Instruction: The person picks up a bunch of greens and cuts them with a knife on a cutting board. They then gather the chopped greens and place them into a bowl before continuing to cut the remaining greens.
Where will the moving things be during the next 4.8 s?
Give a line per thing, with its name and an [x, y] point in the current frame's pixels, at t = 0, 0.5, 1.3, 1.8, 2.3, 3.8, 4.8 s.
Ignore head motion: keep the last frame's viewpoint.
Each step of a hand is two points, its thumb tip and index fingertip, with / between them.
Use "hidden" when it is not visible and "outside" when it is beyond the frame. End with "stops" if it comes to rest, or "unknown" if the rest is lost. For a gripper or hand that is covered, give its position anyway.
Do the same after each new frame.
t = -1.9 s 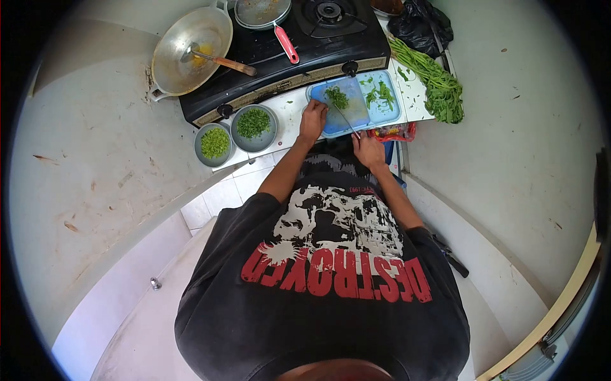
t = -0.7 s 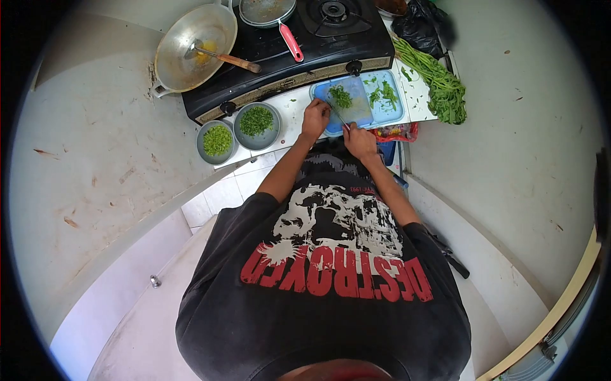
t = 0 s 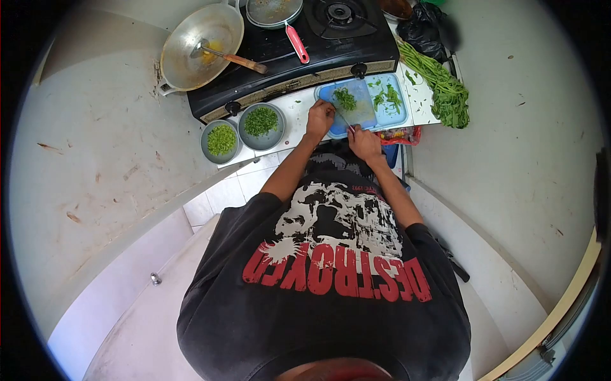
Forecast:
right hand: [349, 131]/[358, 132] [353, 136]/[362, 137] [348, 134]/[357, 136] [355, 139]/[363, 141] [346, 135]/[355, 136] [346, 138]/[355, 139] [355, 141]/[364, 143]

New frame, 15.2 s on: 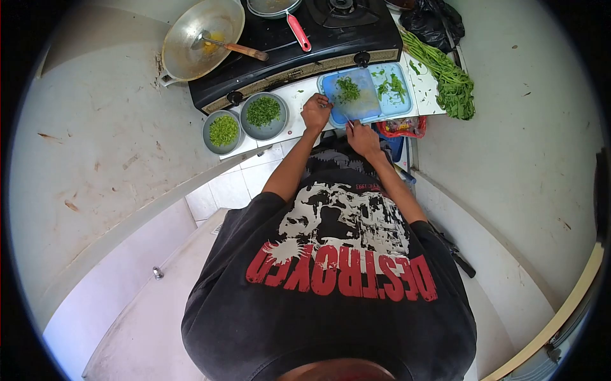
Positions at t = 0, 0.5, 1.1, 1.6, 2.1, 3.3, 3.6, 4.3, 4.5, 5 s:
red-handled kitchen knife: [347, 119] [347, 118] [349, 120] [355, 123] [351, 118] [415, 119] [435, 124] [447, 120] [440, 110] [416, 85]
small bunch of green sprigs: [327, 103] [327, 103] [328, 102] [327, 104] [320, 102] hidden hidden hidden [396, 85] [374, 78]
left hand: [332, 104]/[326, 101] [331, 106]/[327, 103] [332, 105]/[326, 103] [331, 105]/[328, 104] [322, 101]/[323, 98] [380, 94]/[386, 87] [400, 95]/[407, 91] [398, 92]/[402, 91] [396, 87]/[398, 86] [378, 77]/[380, 75]
right hand: [348, 126]/[356, 127] [349, 127]/[358, 127] [351, 128]/[360, 129] [357, 131]/[365, 132] [352, 126]/[360, 126] [410, 123]/[409, 127] [428, 131]/[423, 138] [441, 128]/[434, 135] [434, 117]/[429, 126] [410, 95]/[411, 97]

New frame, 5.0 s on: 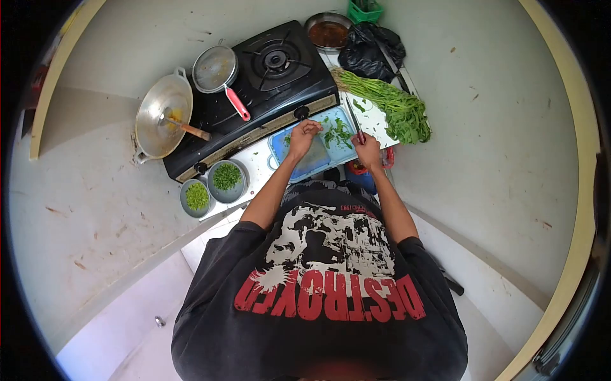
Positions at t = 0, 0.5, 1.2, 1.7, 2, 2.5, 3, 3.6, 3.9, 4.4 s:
red-handled kitchen knife: [357, 126] [341, 120] [352, 119] [356, 123] [364, 122] [354, 115] [366, 113] [365, 112] [362, 115] [360, 117]
small bunch of green sprigs: [314, 130] [299, 145] [300, 141] [326, 136] [327, 134] [329, 135] [334, 130] [339, 129] [341, 131] [340, 136]
left hand: [317, 128]/[320, 126] [299, 142]/[301, 138] [303, 139]/[304, 136] [330, 133]/[329, 130] [329, 133]/[328, 130] [330, 130]/[332, 127] [329, 126]/[330, 125] [338, 125]/[340, 122] [339, 128]/[342, 126] [339, 143]/[339, 138]
right hand: [353, 137]/[355, 139] [333, 129]/[339, 129] [334, 127]/[341, 128] [336, 129]/[346, 131] [344, 130]/[351, 133] [338, 133]/[347, 131] [346, 126]/[355, 127] [346, 129]/[354, 129] [345, 135]/[353, 132] [344, 137]/[352, 135]

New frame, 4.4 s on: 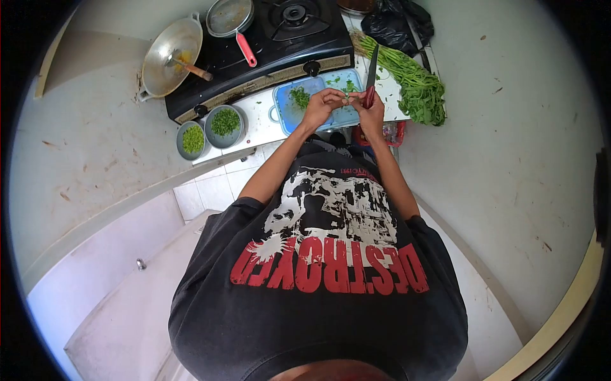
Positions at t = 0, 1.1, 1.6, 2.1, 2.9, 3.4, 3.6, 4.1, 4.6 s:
red-handled kitchen knife: [371, 80] [315, 97] [307, 136] [305, 129] [301, 129] [299, 126] [301, 131] [298, 128] [304, 131]
small bunch of green sprigs: [347, 95] [278, 118] [284, 115] [289, 113] stops
left hand: [344, 102]/[345, 98] [279, 118]/[281, 116] [285, 115]/[287, 113] stops
right hand: [351, 97]/[359, 97] [310, 106]/[309, 115] [303, 147]/[309, 154] [305, 139]/[315, 146] [300, 139]/[309, 144] [297, 135]/[306, 139] [299, 141]/[308, 146] [297, 138]/[306, 143] [303, 143]/[312, 149]

